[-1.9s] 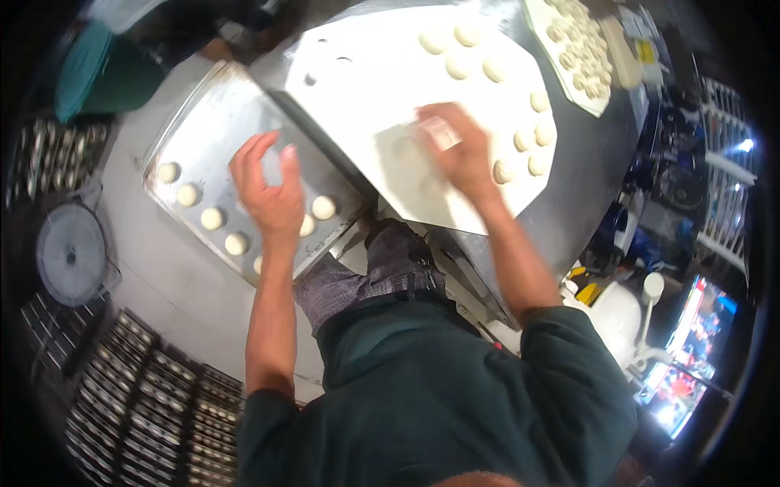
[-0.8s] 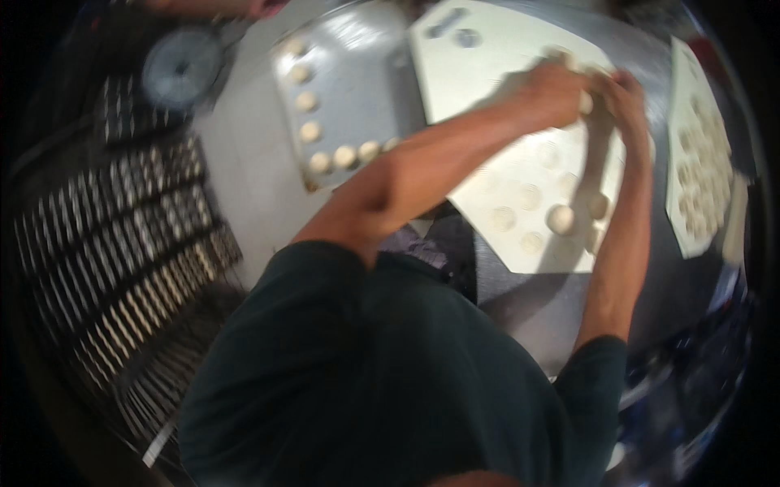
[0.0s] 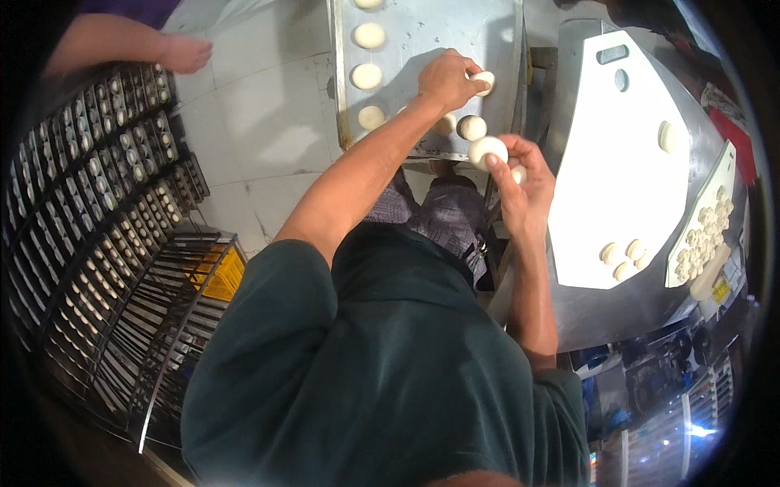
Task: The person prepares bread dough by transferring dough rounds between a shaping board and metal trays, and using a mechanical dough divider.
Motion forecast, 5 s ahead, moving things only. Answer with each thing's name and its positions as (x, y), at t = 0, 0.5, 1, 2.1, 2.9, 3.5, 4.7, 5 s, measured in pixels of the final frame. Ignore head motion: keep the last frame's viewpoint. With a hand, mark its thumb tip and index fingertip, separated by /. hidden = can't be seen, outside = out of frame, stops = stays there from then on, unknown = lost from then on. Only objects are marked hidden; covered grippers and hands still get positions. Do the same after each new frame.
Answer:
round dough ball: hidden (446, 74) (476, 2) (490, 11) stops
round dough ball: (517, 174) (508, 118) (499, 78) outside stops
round dough ball: (487, 152) (480, 45) (486, 51) stops
round dough ball: (612, 253) (612, 253) (612, 253) (616, 261) hidden hidden (432, 44) (432, 44)
round dough ball: (635, 248) (635, 248) (635, 248) (635, 248) (548, 159) (447, 94) (428, 85) (428, 85)
round dough ball: (623, 270) (623, 270) (623, 270) (618, 272) (617, 262) (616, 247) (476, 68) outside
round dough ball: (642, 261) (642, 261) (642, 261) (642, 261) (635, 259) (601, 214) (442, 7) (437, 10)
left hand: (484, 87)/(472, 68) (454, 77)/(449, 61) (483, 4)/outside (612, 244)/(622, 234) (631, 251)/(632, 234) (450, 94)/(433, 81) (444, 11)/outside (404, 36)/(392, 15)
right hand: (491, 155)/(499, 143) (485, 43)/(499, 33) (496, 79)/(503, 72) (622, 272)/(623, 273) (635, 254)/(635, 256) (596, 217)/(616, 204) (471, 66)/(480, 54) outside

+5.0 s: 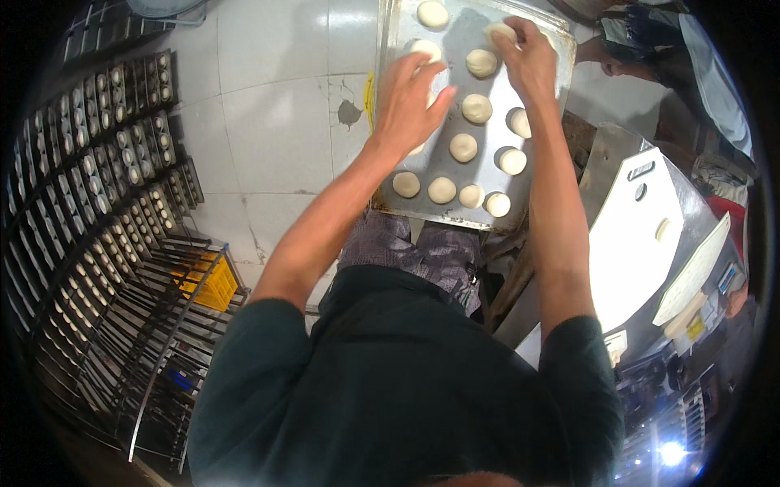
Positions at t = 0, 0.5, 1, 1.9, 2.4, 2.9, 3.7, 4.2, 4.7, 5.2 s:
metal baking tray: (470, 116) (475, 114) (467, 112) (338, 155) (164, 290) (134, 428) (134, 468) (119, 453) (104, 432) (108, 434)
round dough ball: (534, 78) (534, 78) (528, 73) (348, 98) (121, 284) (122, 443) hidden hidden hidden hidden
round dough ball: (512, 161) (512, 161) (511, 158) (395, 200) (166, 309) (124, 445) hidden hidden hidden hidden
round dough ball: (541, 41) (541, 41) (474, 35) (329, 55) (104, 272) (115, 435) hidden hidden hidden hidden
round dough ball: (520, 122) (521, 120) (522, 119) (380, 150) (143, 289) (119, 439) hidden hidden hidden hidden
round dough ball: (475, 108) (475, 108) (476, 107) (320, 177) (152, 315) (134, 446) hidden hidden hidden hidden
round dough ball: (463, 147) (463, 147) (461, 145) (339, 216) (176, 319) (133, 435) hidden hidden hidden hidden
round dough ball: (501, 35) (480, 23) (395, 46) (247, 129) (117, 317) (127, 439) hidden hidden hidden hidden
round dough ball: (481, 63) (481, 63) (480, 63) (306, 111) (134, 282) (127, 435) hidden hidden hidden hidden
left hand: (447, 92)/(438, 67) (385, 159)/(378, 135) (382, 156)/(376, 137) (291, 238)/(296, 230) (203, 342)/(210, 340) (182, 453)/(167, 441) (143, 479)/(140, 475) (126, 465)/(118, 457) (110, 435)/(106, 430) (122, 429)/(118, 429)
right hand: (494, 37)/(506, 28) (461, 58)/(490, 26) (526, 197)/(538, 193) (453, 218)/(454, 207) (192, 271)/(199, 257) (87, 384)/(81, 369) unknown

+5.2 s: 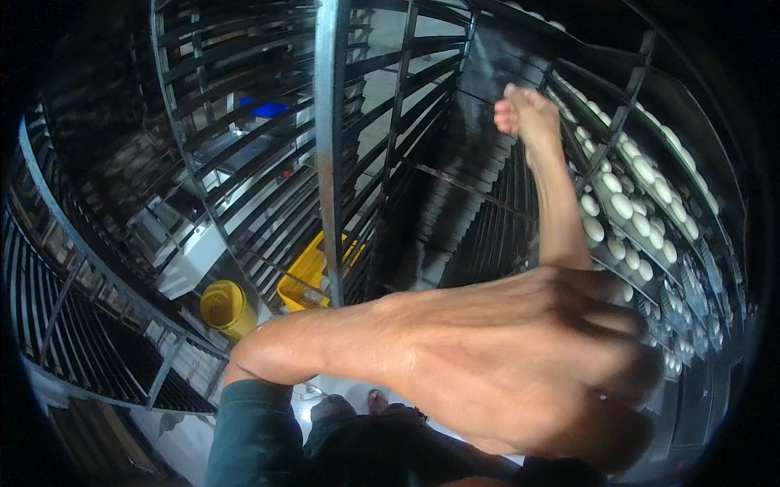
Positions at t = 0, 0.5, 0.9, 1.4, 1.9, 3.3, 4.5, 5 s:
tall empty metal tray rack: (268, 152) (268, 152) (268, 152) (268, 152) (281, 179) (325, 176) (342, 184) (324, 262)
left hand: (573, 439)/(601, 415) outside (384, 486)/(397, 475) (351, 477)/(356, 466) (186, 198)/(184, 196) (197, 134)/(199, 138) (200, 135)/(199, 139) (250, 318)/(248, 303)
right hand: (507, 87)/(502, 99) (482, 326)/(479, 325) (422, 471)/(425, 473) outside/(406, 486) (362, 269)/(378, 255) (337, 217)/(349, 224) (338, 209)/(351, 216) (358, 379)/(370, 377)

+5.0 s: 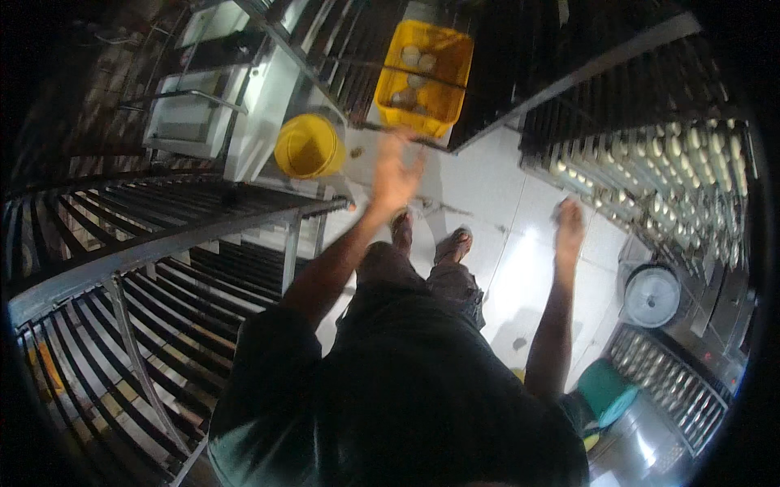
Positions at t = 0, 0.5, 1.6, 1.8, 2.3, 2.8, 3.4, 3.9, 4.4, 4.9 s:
round dough ball: hidden hidden outside outside outside outside outside outside (507, 457) (523, 441)
left hand: (416, 158)/(403, 138) (425, 318)/(420, 305) (514, 401)/(520, 392) (510, 422)/(514, 415) (485, 440)/(490, 431) (486, 450)/(488, 445) outside outside (502, 449)/(506, 445) (522, 430)/(527, 430)
right hand: (562, 206)/(562, 199) (451, 360)/(451, 349) (470, 445)/(464, 438) (464, 465)/(461, 461) outside outside outside outside (451, 485)/outside (449, 485)/(443, 486)

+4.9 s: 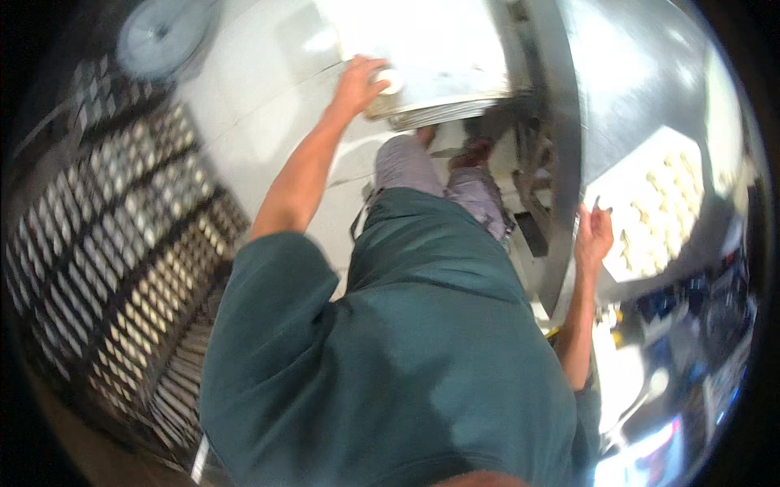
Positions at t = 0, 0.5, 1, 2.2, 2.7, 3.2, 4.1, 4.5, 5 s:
white shaping board with dough pieces: (648, 207) (639, 205) (620, 214) (484, 313) (527, 313) (536, 317) (539, 309) (539, 312) (543, 338)
round dough ball: (389, 82) (410, 84) stops
left hand: (382, 86)/(378, 66) (493, 117)/(493, 102) (564, 177)/(564, 160) (503, 263)/(493, 260) (550, 271)/(540, 274) (578, 271)/(568, 257) (583, 267)/(578, 245) (580, 269)/(578, 257) (607, 340)/(615, 335)
right hand: (578, 204)/(586, 211) (544, 256)/(556, 257) (558, 259)/(552, 240) (411, 366)/(408, 357) (461, 360)/(461, 348) (516, 338)/(516, 335) (519, 331)/(519, 326) (521, 331)/(520, 324) (551, 482)/(559, 477)

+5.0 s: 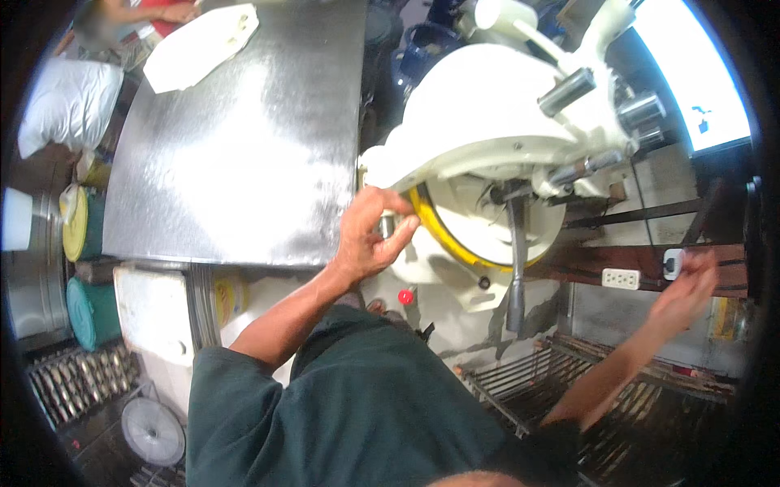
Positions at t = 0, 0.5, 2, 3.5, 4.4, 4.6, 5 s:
long chrome press lever of the dough divider: hidden hidden (694, 359) (578, 287) (587, 274) (608, 288) (628, 338)
dough divider lever with red knob: (406, 296) (406, 296) (406, 296) (406, 296) (370, 292) (348, 293) (341, 292)
left hand: (416, 225)/(407, 213) (490, 172)/(481, 111) (654, 443)/(672, 403) (507, 316)/(504, 308) (377, 307)/(367, 294) (358, 303)/(352, 289) (348, 298)/(346, 290)

